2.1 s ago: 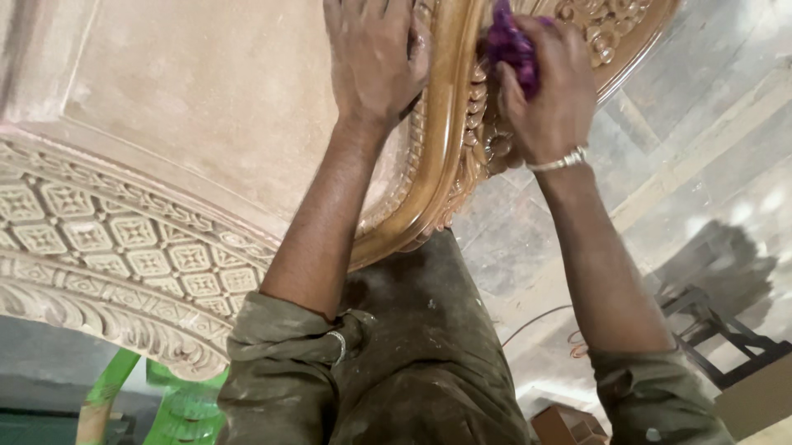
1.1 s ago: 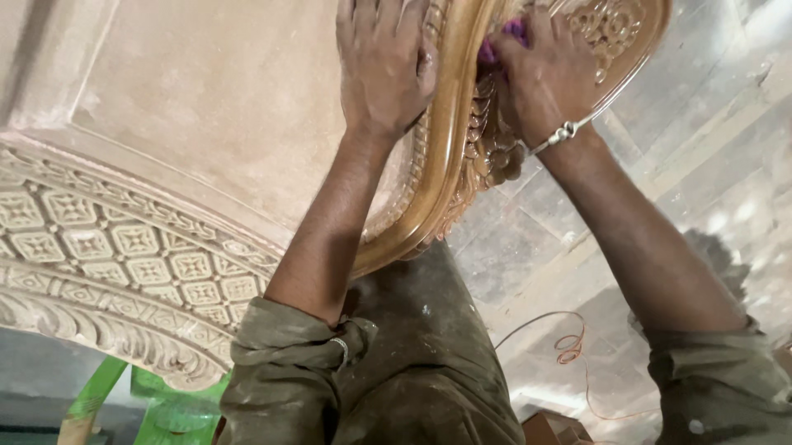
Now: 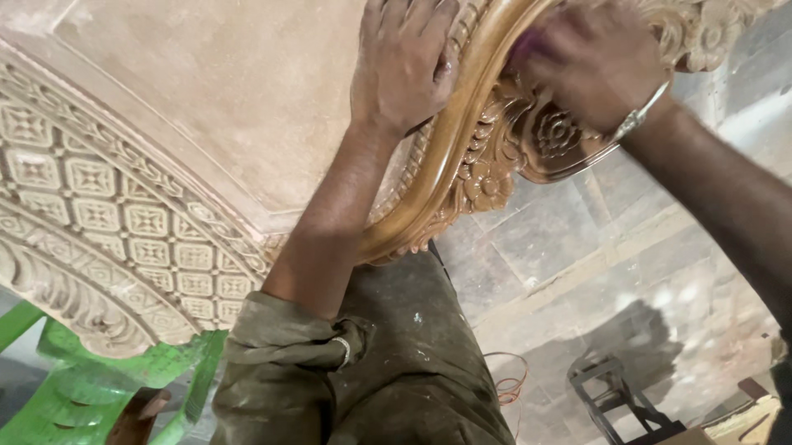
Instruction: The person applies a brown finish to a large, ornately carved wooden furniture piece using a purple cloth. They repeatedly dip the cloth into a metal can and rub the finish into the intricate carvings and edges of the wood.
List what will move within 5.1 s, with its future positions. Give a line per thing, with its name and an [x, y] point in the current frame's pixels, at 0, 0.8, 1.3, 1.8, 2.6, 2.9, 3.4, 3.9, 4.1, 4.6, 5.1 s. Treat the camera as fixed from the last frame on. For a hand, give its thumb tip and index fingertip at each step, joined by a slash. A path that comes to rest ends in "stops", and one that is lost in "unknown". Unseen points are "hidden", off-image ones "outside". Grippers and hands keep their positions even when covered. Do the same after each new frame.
purple striped cloth: [528, 47] [564, 30] [544, 29] [529, 135] [541, 183] [516, 149] [555, 79] [548, 74] [702, 70] outside outside
right hand: [557, 83]/[525, 63] [544, 54]/[543, 12] [550, 17]/[543, 15] [514, 160]/[515, 123] [535, 207]/[532, 179] [506, 154]/[524, 123] [552, 120]/[548, 85] [549, 110]/[541, 82] [718, 53]/[686, 22] outside outside

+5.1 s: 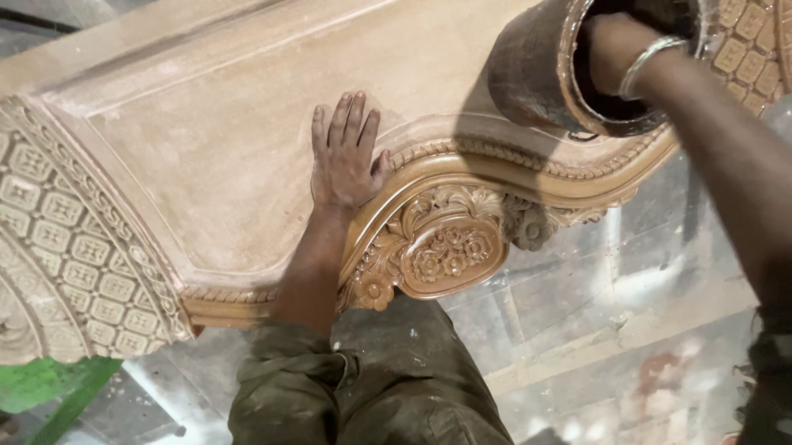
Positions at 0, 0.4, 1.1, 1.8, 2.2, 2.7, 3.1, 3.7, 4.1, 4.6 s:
purple striped cloth: [648, 96] [617, 93] [661, 178] [548, 253] [543, 225] [528, 221] [540, 229] [516, 223] [563, 214] [587, 219]
left hand: [387, 153]/[373, 110] [383, 145]/[371, 101] [382, 127]/[375, 86] [432, 95]/[427, 44] [458, 122]/[461, 94] [485, 130]/[491, 105] [483, 125]/[485, 106] [473, 121]/[485, 103] [472, 124]/[486, 106] [468, 126]/[483, 102]
right hand: [600, 64]/[601, 54] [614, 100]/[609, 77] [668, 224]/[662, 208] [540, 253]/[546, 237] [547, 239]/[551, 222] [523, 228]/[532, 213] [536, 240]/[540, 223] [509, 243]/[520, 218] [561, 238]/[568, 214] [572, 229]/[574, 209]

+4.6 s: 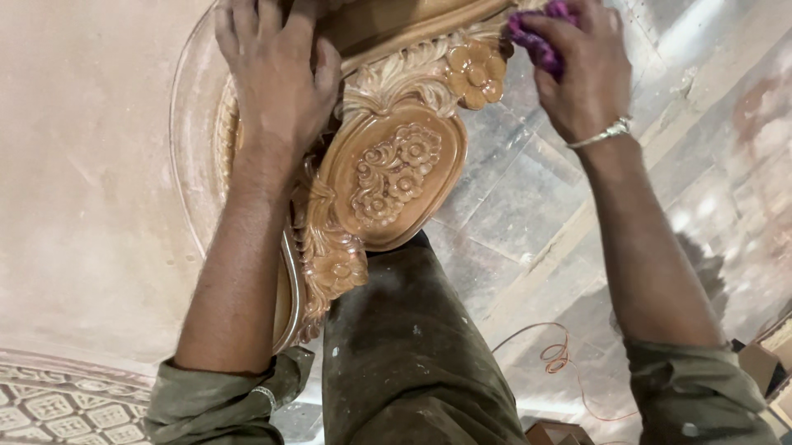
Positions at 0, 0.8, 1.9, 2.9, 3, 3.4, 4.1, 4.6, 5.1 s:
purple striped cloth: [541, 33] [496, 31] [536, 29] outside outside outside outside [575, 20] [531, 24]
left hand: [319, 43]/outside [321, 44]/outside [318, 50]/[308, 15] [291, 63]/[274, 57] [291, 66]/[275, 54] [290, 71]/[273, 65] [293, 76]/[276, 57] [317, 80]/[284, 23] [325, 82]/[303, 41]
right hand: [532, 58]/[517, 33] [498, 39]/[499, 23] [538, 46]/[525, 34] [556, 9]/[545, 12] [574, 1]/outside outside outside [571, 43]/[548, 6] [549, 39]/[521, 31]

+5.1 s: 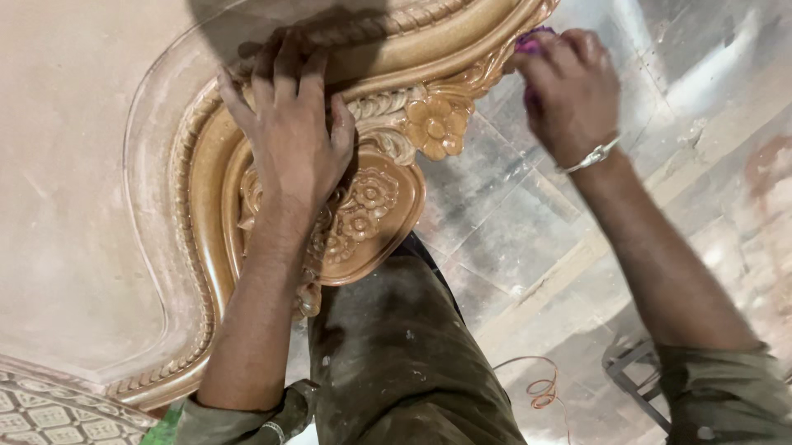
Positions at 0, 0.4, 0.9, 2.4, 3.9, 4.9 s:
purple striped cloth: [532, 56] [539, 61] [539, 51] [446, 101] [455, 96] [489, 188]
left hand: [334, 99]/[315, 58] [335, 100]/[321, 78] [335, 100]/[318, 80] [329, 109]/[320, 59] [300, 113]/[290, 66] [487, 212]/[474, 167]
right hand: [548, 71]/[523, 62] [533, 62]/[536, 39] [536, 49]/[542, 33] [457, 123]/[444, 99] [446, 113]/[451, 88] [544, 159]/[473, 132]

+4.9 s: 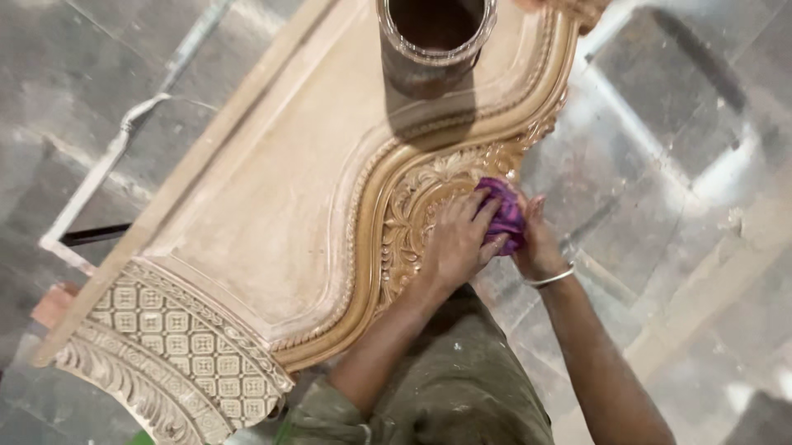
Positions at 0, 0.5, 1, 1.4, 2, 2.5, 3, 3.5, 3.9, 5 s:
purple striped cloth: [501, 215] [486, 191] [508, 184] [528, 169] [530, 122] [528, 108] [509, 104] [526, 72] [575, 95] [603, 71]
left hand: [499, 234]/[490, 197] [442, 197]/[445, 187] [461, 177]/[472, 166] [500, 168]/[467, 128] [429, 105]/[436, 91] [443, 64]/[456, 50] [433, 4]/[443, 2] outside outside [399, 0]/[395, 20]
right hand: [538, 192]/[495, 178] [531, 197]/[529, 187] [529, 191]/[536, 169] [557, 140]/[547, 140] [637, 91]/[648, 67] [635, 101]/[626, 96] [565, 109]/[550, 107] [756, 17]/[733, 33] outside outside

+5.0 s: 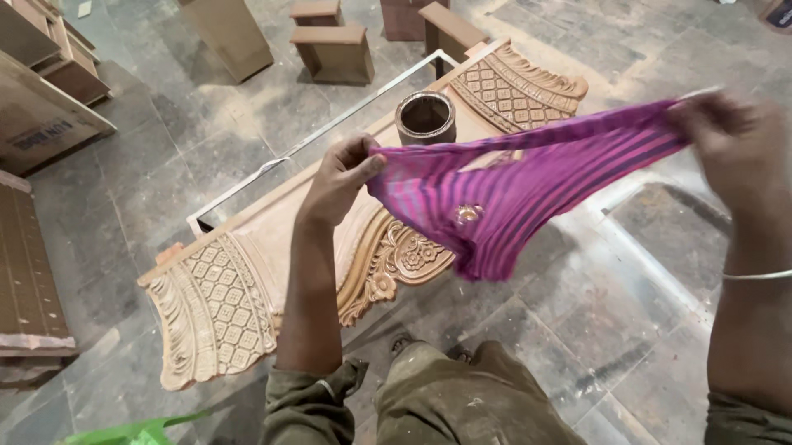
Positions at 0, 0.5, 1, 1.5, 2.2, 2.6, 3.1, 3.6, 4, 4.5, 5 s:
purple striped cloth: [507, 192] [498, 132] [467, 198] [471, 233] [467, 230] [472, 290] [463, 319] [483, 341] [464, 342] [477, 339] [482, 325]
left hand: [383, 144]/[382, 153] [310, 23]/[316, 36] [246, 69]/[251, 81] [212, 110]/[217, 117] [412, 220]/[444, 223] [469, 260]/[480, 253] [419, 314]/[458, 316] [453, 321]/[459, 312] [435, 343]/[446, 331] [447, 332]/[446, 330] [452, 312]/[454, 309]
right hand: [666, 119]/[662, 118] [581, 215]/[566, 211] [570, 258]/[558, 247] [607, 224]/[594, 214] [502, 243]/[501, 162] [537, 266]/[499, 265] [491, 287]/[465, 296] [494, 317]/[478, 310] [484, 313]/[466, 308] [478, 328]/[474, 287] [497, 312]/[490, 289]

